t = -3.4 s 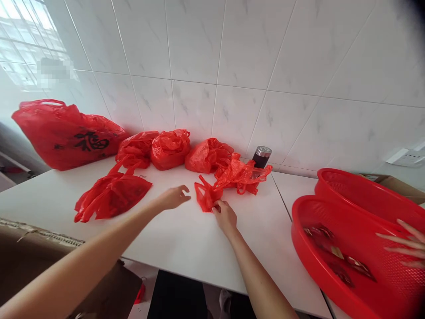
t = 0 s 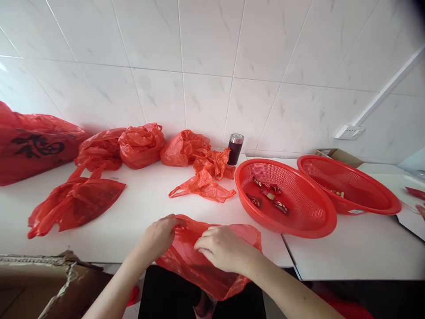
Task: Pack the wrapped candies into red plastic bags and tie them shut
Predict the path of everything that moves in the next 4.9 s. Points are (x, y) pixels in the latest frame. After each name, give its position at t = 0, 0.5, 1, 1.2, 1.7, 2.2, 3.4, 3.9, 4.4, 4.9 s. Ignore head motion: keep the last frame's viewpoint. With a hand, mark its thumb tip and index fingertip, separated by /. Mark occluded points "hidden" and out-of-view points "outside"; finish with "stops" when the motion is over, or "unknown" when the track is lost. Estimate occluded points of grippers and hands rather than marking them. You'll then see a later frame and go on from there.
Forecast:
red plastic bag: (206, 259) (206, 246) (212, 251) (213, 234) (214, 230) (214, 230) (217, 232) (217, 232) (217, 232) (214, 236)
handful of wrapped candies: (268, 188) (268, 188) (268, 188) (262, 179) (257, 177) (267, 179) (211, 229) stops
dark red wrapped candy: (280, 206) (280, 206) (280, 206) (280, 206) (280, 206) (280, 206) hidden (275, 209) (257, 199) (224, 235)
dark red wrapped candy: (254, 201) (254, 201) (254, 201) (254, 201) (254, 201) (254, 201) (254, 201) (254, 201) (249, 193) (218, 238)
left hand: (169, 233)/(186, 227) (167, 238)/(186, 217) (181, 236)/(187, 220) (183, 218)/(187, 205) (190, 213)/(191, 202) (191, 216)/(191, 202) (190, 228)/(190, 205) (180, 237)/(179, 216) (173, 235)/(170, 221) (181, 235)/(178, 248)
right hand: (207, 243)/(199, 251) (221, 268)/(208, 230) (266, 197)/(261, 174) (264, 196)/(253, 179) (261, 188)/(254, 174) (263, 180)/(259, 179) (235, 194)/(226, 191) (273, 212)/(267, 204) (248, 199)/(246, 195) (221, 220)/(217, 208)

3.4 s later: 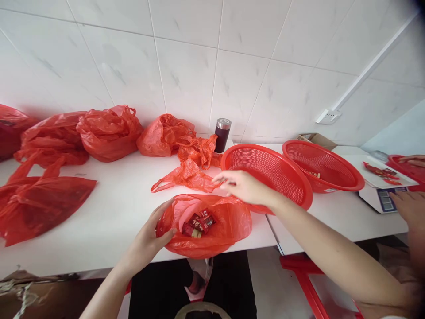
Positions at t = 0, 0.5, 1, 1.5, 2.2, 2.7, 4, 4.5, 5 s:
red plastic bag: (205, 225) (205, 226) (205, 226) (201, 230) (175, 213) (173, 218) (166, 222) (190, 231) (182, 229)
dark red wrapped candy: hidden (261, 194) (245, 187) (212, 229) hidden hidden hidden hidden hidden
dark red wrapped candy: (240, 187) (240, 187) (237, 182) (206, 232) hidden hidden hidden hidden hidden
left hand: (175, 226)/(174, 200) (163, 236)/(162, 214) (155, 236)/(151, 219) (165, 235)/(162, 248) (79, 166)/(81, 181) (63, 153)/(64, 172) (176, 197)/(181, 199) (176, 191)/(191, 179) (144, 205)/(155, 194)
right hand: (223, 186)/(213, 182) (259, 198)/(254, 190) (236, 187)/(234, 184) (209, 214)/(204, 201) (236, 159)/(231, 154) (229, 151)/(232, 136) (179, 185)/(176, 184) (196, 188)/(187, 191) (216, 194)/(215, 211)

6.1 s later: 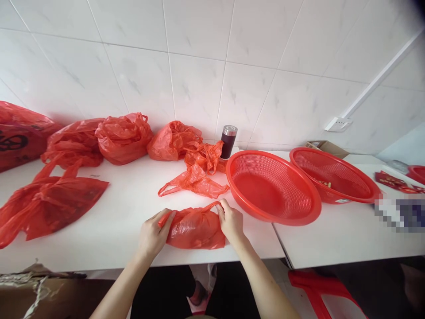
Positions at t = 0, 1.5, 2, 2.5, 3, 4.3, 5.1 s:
red plastic bag: (195, 229) (189, 231) (188, 236) (194, 235) (137, 210) (92, 198) (92, 198)
red plastic bag: (195, 182) (195, 182) (195, 182) (195, 182) (195, 182) (197, 215) (188, 229)
left hand: (174, 213)/(175, 219) (174, 208)/(177, 210) (159, 207)/(156, 223) (182, 211)/(189, 201) (138, 194)/(132, 194) (181, 226)/(182, 222) (163, 222)/(162, 206)
right hand: (218, 205)/(218, 207) (207, 217)/(196, 219) (226, 218)/(228, 236) (230, 202)/(225, 214) (213, 206)/(212, 196) (213, 226)/(203, 226) (211, 237)/(206, 212)

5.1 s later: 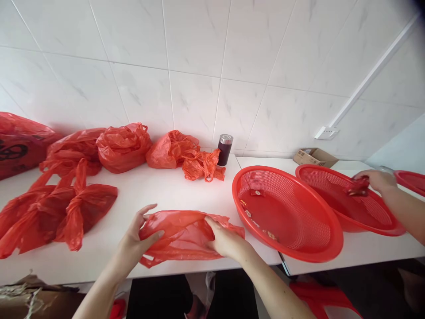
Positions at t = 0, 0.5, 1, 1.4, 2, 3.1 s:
red plastic bag: (186, 236) (186, 239) (197, 254) (203, 253) (201, 246) (203, 236)
handful of red patterned candies: (260, 227) (260, 227) (260, 227) (260, 227) (251, 196) (207, 232)
left hand: (161, 228)/(160, 213) (148, 244)/(166, 224) (165, 240)/(169, 213) (171, 236)/(173, 214) (173, 231)/(170, 214) (183, 230)/(175, 208)
right hand: (208, 245)/(204, 219) (220, 245)/(207, 223) (268, 220)/(257, 198) (254, 225)/(246, 192) (250, 206)/(243, 196) (219, 215)/(209, 217)

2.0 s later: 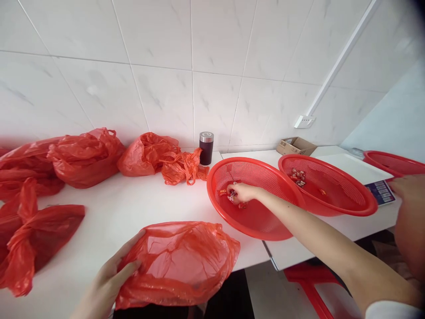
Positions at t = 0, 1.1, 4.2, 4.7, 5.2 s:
red plastic bag: (178, 264) (180, 251) (155, 229) (129, 299) (107, 305)
handful of red patterned candies: (234, 196) (187, 244) hidden hidden hidden
left hand: (143, 253)/(144, 230) (155, 251)/(149, 223) unknown
right hand: (234, 206)/(228, 196) (200, 223)/(189, 227) (196, 163)/(198, 156) (121, 207)/(129, 189) (132, 289)/(133, 286)

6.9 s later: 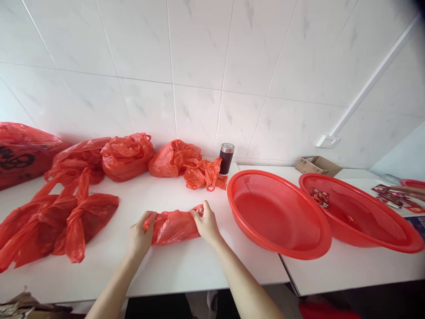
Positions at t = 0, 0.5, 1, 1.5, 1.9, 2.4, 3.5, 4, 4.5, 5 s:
red plastic bag: (175, 227) (179, 224) (174, 223) (173, 225) (151, 216) (123, 206) (105, 213) stops
red plastic bag: (205, 175) (205, 175) (205, 175) (205, 175) (205, 175) (205, 175) (205, 175) (205, 175) (207, 173) (218, 195)
red plastic colander basket: (279, 214) (279, 214) (279, 214) (279, 214) (279, 214) (279, 214) (279, 214) (278, 215) (349, 248) (349, 248)
left hand: (155, 216)/(158, 221) (159, 219)/(163, 218) (145, 218)/(147, 225) (145, 211)/(140, 202) (152, 205)/(148, 206) (130, 200)/(122, 197) (166, 219)/(165, 211) (224, 189)/(222, 184) (213, 185)/(211, 183) (221, 220)/(221, 220)
right hand: (191, 212)/(196, 213) (195, 211)/(198, 212) (205, 204)/(208, 215) (203, 204)/(206, 213) (209, 202)/(208, 204) (207, 205)/(206, 205) (220, 266)/(218, 267) (313, 254)/(307, 263) (334, 188)/(338, 187) (286, 223)/(281, 214)

